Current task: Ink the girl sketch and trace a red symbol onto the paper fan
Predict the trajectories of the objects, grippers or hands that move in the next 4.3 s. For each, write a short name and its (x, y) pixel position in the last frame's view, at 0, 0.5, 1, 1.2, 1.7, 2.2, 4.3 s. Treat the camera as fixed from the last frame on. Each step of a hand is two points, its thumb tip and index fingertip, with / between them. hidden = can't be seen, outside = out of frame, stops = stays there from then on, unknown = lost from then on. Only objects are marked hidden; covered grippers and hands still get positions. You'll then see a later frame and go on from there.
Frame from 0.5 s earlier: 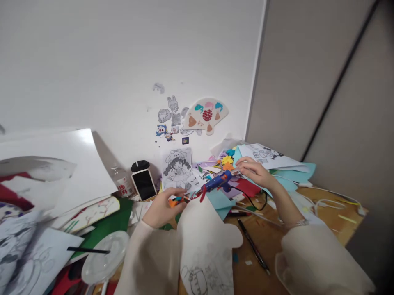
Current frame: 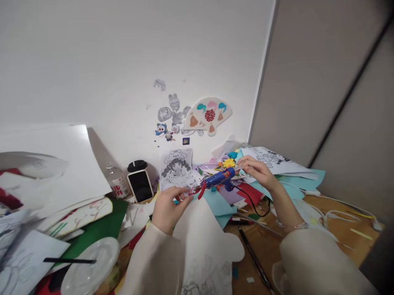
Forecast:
blue hot glue gun: (221, 177) (221, 175) (222, 175) (220, 177) (225, 175) (217, 175) (256, 151)
red paper symbol cutout: (201, 190) (194, 181) (196, 185) (190, 189) hidden hidden hidden
left hand: (190, 196)/(190, 193) (170, 187)/(170, 190) (186, 191)/(188, 196) (180, 189)/(181, 197) (182, 190)/(179, 182) (180, 180)/(177, 183) unknown
right hand: (245, 168)/(238, 173) (246, 167)/(241, 174) (247, 167)/(241, 175) (246, 168)/(241, 176) (250, 166)/(244, 173) (246, 168)/(243, 176) (279, 152)/(274, 158)

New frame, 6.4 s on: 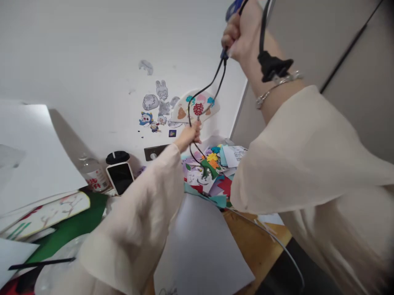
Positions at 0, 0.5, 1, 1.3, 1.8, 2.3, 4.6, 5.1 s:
blue hot glue gun: hidden (185, 111) (219, 56) (216, 63) (192, 84) (194, 187) hidden hidden
white sheet with girl drawing on one side: (200, 250) (200, 250) (200, 250) (200, 250) (200, 250) (200, 250) (210, 243) (207, 242)
left hand: (204, 124)/(204, 128) (182, 120)/(181, 122) (190, 170)/(190, 169) (192, 156)/(189, 150) (210, 156)/(211, 163) (196, 137)/(188, 155) (197, 244)/(196, 227) (197, 242)/(195, 227)

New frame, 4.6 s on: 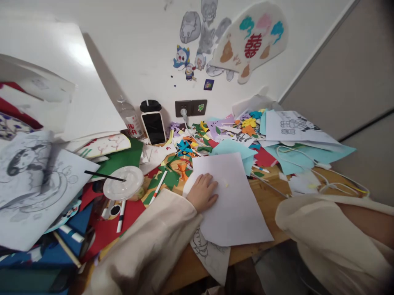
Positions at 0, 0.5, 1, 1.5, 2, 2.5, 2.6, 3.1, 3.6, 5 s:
white sheet with girl drawing on one side: (229, 199) (226, 198) (224, 197) (216, 190) (212, 163) (209, 164) stops
white paper fan with girl sketch: (211, 256) (211, 256) (211, 256) (211, 256) (211, 256) (212, 224) (213, 226) (197, 225) (198, 213) (196, 218)
black patterned pen: hidden hidden hidden (256, 206) (256, 206) (248, 198) (256, 205) (249, 221) (224, 208) (215, 197)
left hand: (219, 196)/(219, 184) (218, 195)/(219, 183) (206, 190)/(200, 172) (196, 166)/(188, 154) (208, 189)/(207, 171) (246, 288)/(247, 275) (249, 294)/(250, 284) outside/(249, 277) (243, 288)/(242, 272) (250, 294)/(253, 281)

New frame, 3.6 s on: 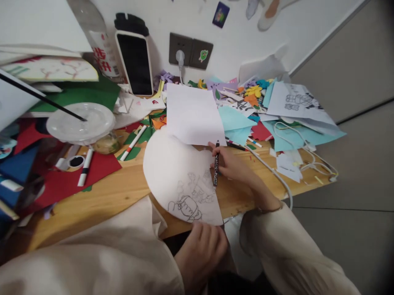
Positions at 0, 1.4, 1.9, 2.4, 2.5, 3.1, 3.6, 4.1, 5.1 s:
white sheet with girl drawing on one side: (195, 115) (195, 115) (195, 115) (195, 115) (195, 115) (195, 115) (195, 115) (195, 115) (180, 110)
white paper fan with girl sketch: (182, 176) (178, 180) (199, 138) (186, 161) (183, 157) (183, 152) (184, 150) (184, 149) (185, 153)
black patterned pen: (216, 165) (209, 147) (237, 146) (203, 162) (184, 161) (192, 165) (203, 171) (200, 162) (195, 149)
left hand: (218, 241)/(219, 229) (223, 247)/(228, 236) (224, 238)/(230, 227) (214, 230)/(221, 215) (211, 222)/(216, 206) (214, 220)/(221, 206) (215, 221)/(223, 211) (217, 221)/(224, 214) (213, 225)/(219, 210)
right hand: (213, 166)/(213, 158) (200, 153)/(201, 146) (235, 144)/(246, 139) (222, 160)/(215, 164) (208, 163)/(195, 172) (181, 183)/(190, 178) (185, 187)/(200, 189) (184, 182)/(197, 181) (208, 137)/(208, 139)

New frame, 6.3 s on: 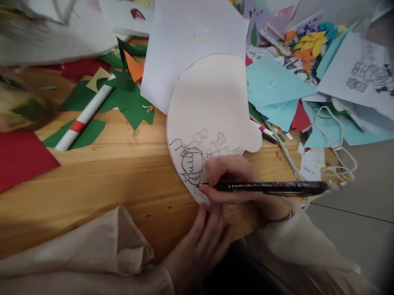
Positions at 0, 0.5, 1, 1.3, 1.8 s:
white paper fan with girl sketch: (209, 123) (211, 119) (211, 116) stops
black patterned pen: (268, 188) (276, 197) (276, 199) stops
left hand: (224, 251)/(229, 227) (226, 256)/(230, 227) (226, 262)/(230, 228) stops
right hand: (198, 189)/(217, 188) (202, 188)/(223, 194) unknown

